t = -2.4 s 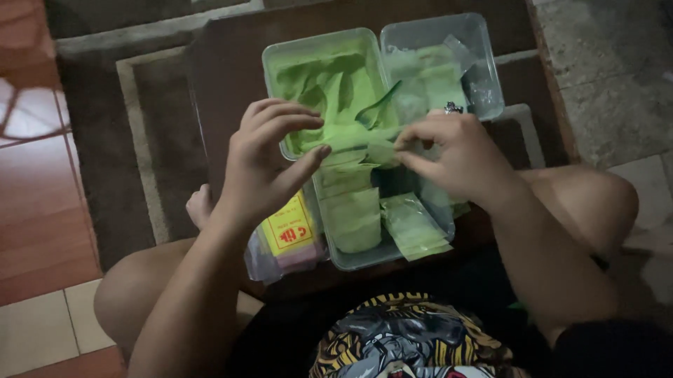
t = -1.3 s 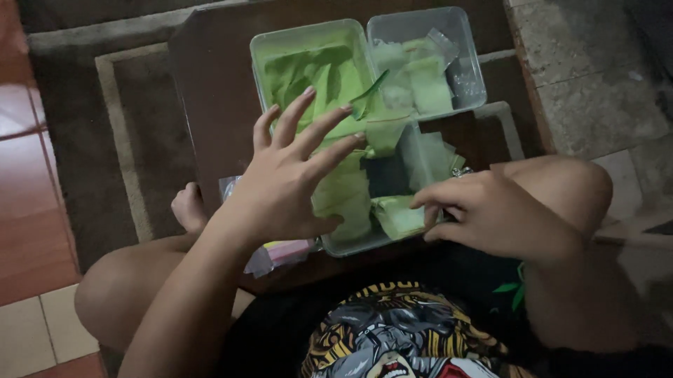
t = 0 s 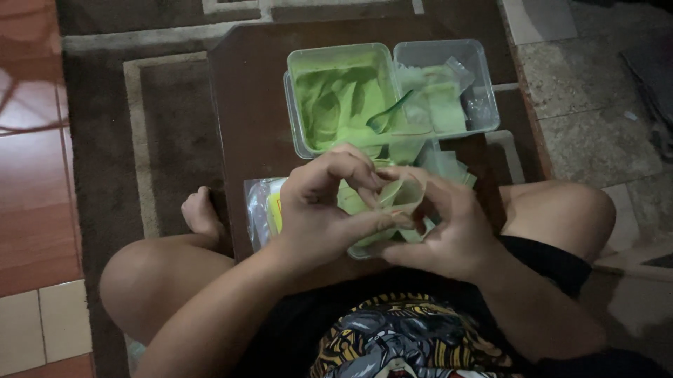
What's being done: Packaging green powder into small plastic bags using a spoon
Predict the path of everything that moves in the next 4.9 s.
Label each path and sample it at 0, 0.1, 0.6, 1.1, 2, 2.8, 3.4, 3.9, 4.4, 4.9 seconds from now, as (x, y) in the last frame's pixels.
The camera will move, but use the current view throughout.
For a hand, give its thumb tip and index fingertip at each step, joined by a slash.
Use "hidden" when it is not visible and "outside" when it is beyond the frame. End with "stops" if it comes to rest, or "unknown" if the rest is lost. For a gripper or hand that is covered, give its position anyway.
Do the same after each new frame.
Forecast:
dark green plastic spoon: (388, 113) (388, 113) (388, 113) (388, 109) (375, 96) (374, 68) (348, 84) (372, 102) (367, 97) (382, 68)
small zip bag with green powder: (400, 196) (400, 194) (377, 195) (272, 102) (303, 94) (325, 98) (325, 102) (293, 80) (300, 87) (307, 89)
left hand: (401, 221)/(368, 191) (405, 226)/(375, 185) (393, 215)/(392, 171) (289, 120)/(280, 63) (317, 112)/(298, 78) (347, 119)/(323, 82) (344, 118)/(327, 69) (316, 92)/(297, 46) (329, 100)/(308, 63) (333, 106)/(312, 70)
right hand: (376, 246)/(383, 173) (372, 237)/(379, 181) (366, 233)/(369, 177) (409, 104)/(407, 86) (395, 69)/(398, 72) (412, 30)/(411, 36) (363, 66)/(370, 69) (390, 76)/(396, 77) (375, 78)/(381, 82) (419, 43)/(419, 50)

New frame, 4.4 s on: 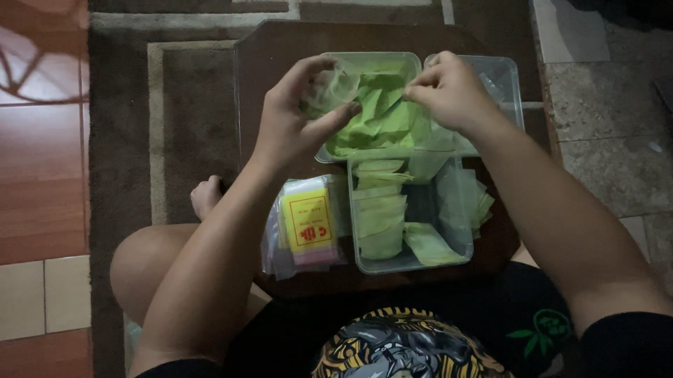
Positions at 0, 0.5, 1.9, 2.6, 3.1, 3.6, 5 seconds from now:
dark green plastic spoon: (391, 106) (411, 78) (385, 110) (403, 68) (405, 66) (411, 121) (384, 76)
small zip bag with green powder: (327, 92) (334, 94) (330, 87) (343, 98) (333, 85) (319, 71) (342, 102)
left hand: (356, 109)/(339, 69) (359, 114)/(341, 75) (357, 107)/(333, 52) (361, 119)/(344, 72) (352, 101)/(329, 57) (340, 94)/(322, 46) (365, 123)/(349, 75)
right hand: (402, 88)/(408, 92) (452, 57)/(451, 64) (395, 93)/(401, 94) (449, 41)/(450, 42) (460, 50)/(462, 55) (424, 100)/(429, 103) (421, 54)/(427, 61)

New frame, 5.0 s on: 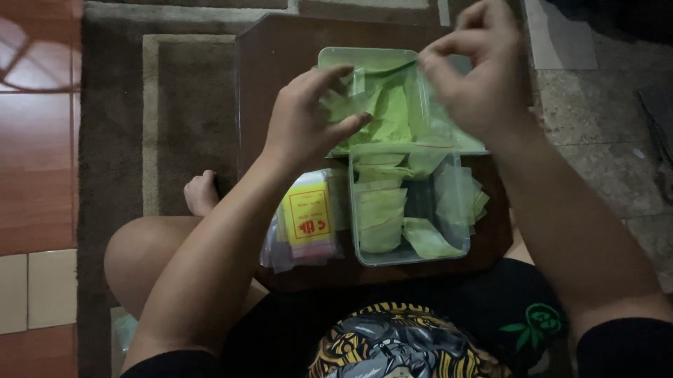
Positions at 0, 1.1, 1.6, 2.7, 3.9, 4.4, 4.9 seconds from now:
dark green plastic spoon: (387, 71) (411, 122) hidden (426, 124) stops
small zip bag with green powder: (345, 97) (329, 86) (361, 123) (423, 178) hidden (429, 165) (429, 165)
small zip bag with green powder: hidden hidden hidden (433, 240) (436, 219) (453, 213) (452, 188)
left hand: (367, 118)/(352, 69) (354, 95)/(369, 81) (374, 137)/(393, 94) (375, 236)/(414, 152) (421, 232)/(456, 168) (414, 204)/(432, 139) (432, 205)/(437, 157)
right hand: (424, 51)/(429, 58) (432, 97)/(447, 71) (361, 142)/(353, 125) (445, 179)/(443, 171) (456, 232)/(450, 199) (462, 238)/(453, 202) (454, 205)/(479, 145)

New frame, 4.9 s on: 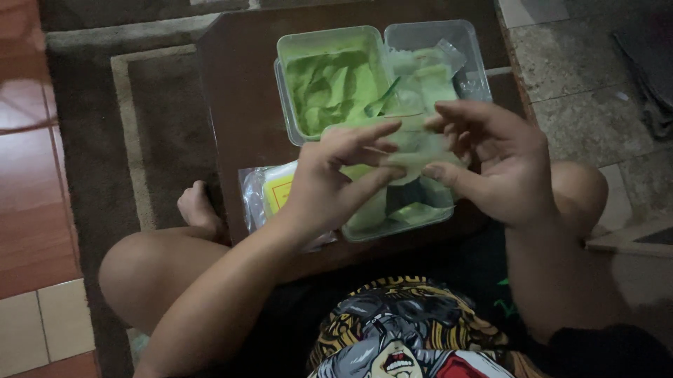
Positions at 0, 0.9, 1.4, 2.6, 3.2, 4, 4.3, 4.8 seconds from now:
dark green plastic spoon: (383, 99) (383, 99) (383, 99) (334, 93) (365, 46) (334, 90) (337, 78) (352, 48)
small zip bag with green powder: (419, 154) (383, 173) (265, 105) (289, 77) (301, 83) (285, 76) (284, 76) (300, 85)
left hand: (402, 174)/(398, 126) (393, 209)/(383, 122) (295, 129)/(304, 75) (318, 94)/(287, 49) (329, 103)/(305, 65) (314, 96)/(283, 53) (312, 98)/(281, 53) (325, 106)/(301, 65)
right hand: (426, 171)/(440, 108) (362, 221)/(365, 174) (393, 165)/(395, 99) (337, 72)/(343, 76) (396, 9)/(399, 22) (341, 73)/(347, 69) (350, 53)/(356, 58) (384, 16)/(385, 27)

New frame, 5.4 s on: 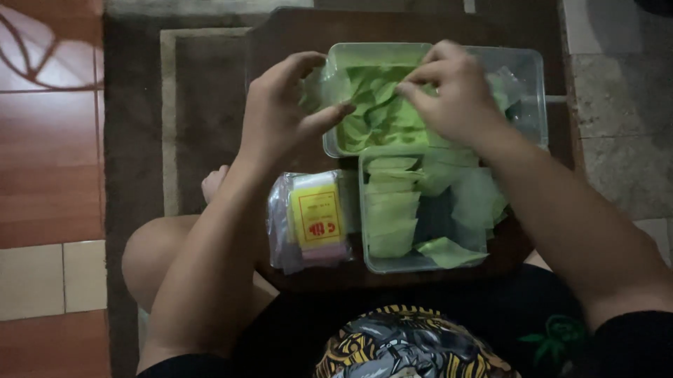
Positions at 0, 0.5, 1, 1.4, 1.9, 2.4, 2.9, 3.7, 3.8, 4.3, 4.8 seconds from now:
dark green plastic spoon: (381, 106) (395, 90) (384, 89) (401, 72) (370, 110) (400, 82) (410, 71) (394, 69) (383, 82) (406, 70) (404, 92)
small zip bag with green powder: (324, 91) (333, 97) (348, 102) (320, 87) (325, 91) (331, 92) (330, 98) (350, 101) (347, 103) (338, 94) (361, 101)
left hand: (353, 108)/(325, 62) (360, 116)/(339, 73) (373, 127)/(357, 79) (354, 107)/(327, 59) (359, 108)/(331, 56) (355, 114)/(335, 57) (353, 119)/(335, 64) (369, 129)/(355, 74) (370, 129)/(358, 75) (359, 116)/(341, 68) (381, 120)/(369, 70)
right hand: (400, 83)/(406, 82) (413, 67)/(418, 75) (405, 72)/(412, 76) (441, 47)/(444, 53) (378, 85)/(381, 88) (420, 64)/(418, 63) (441, 43)/(439, 46) (431, 46)/(430, 51) (413, 63)/(413, 66) (448, 50)/(447, 57) (428, 79)/(427, 76)

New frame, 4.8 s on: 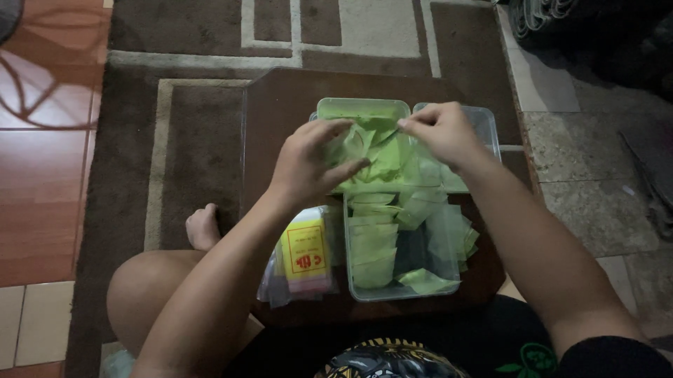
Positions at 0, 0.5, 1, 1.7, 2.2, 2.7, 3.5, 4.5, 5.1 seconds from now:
dark green plastic spoon: (383, 140) (381, 133) (399, 163) (403, 175) stops
small zip bag with green powder: (346, 146) (345, 150) (329, 129) (407, 241) (426, 228) (437, 242) (437, 227) (442, 243) (425, 227)
left hand: (364, 162)/(353, 121) (360, 166)/(351, 129) (353, 146)/(335, 113) (407, 265)/(421, 222) (412, 243)/(411, 232) (421, 259)/(420, 233) (417, 263)/(418, 207) (420, 256)/(422, 241) (382, 210)/(399, 185)
right hand: (402, 129)/(401, 126) (409, 122)/(408, 122) (418, 141)/(423, 140) (393, 280)/(382, 218) (409, 244)/(421, 229) (431, 251)/(437, 247) (429, 268)/(441, 211) (435, 254)/(445, 249) (445, 240)/(448, 234)

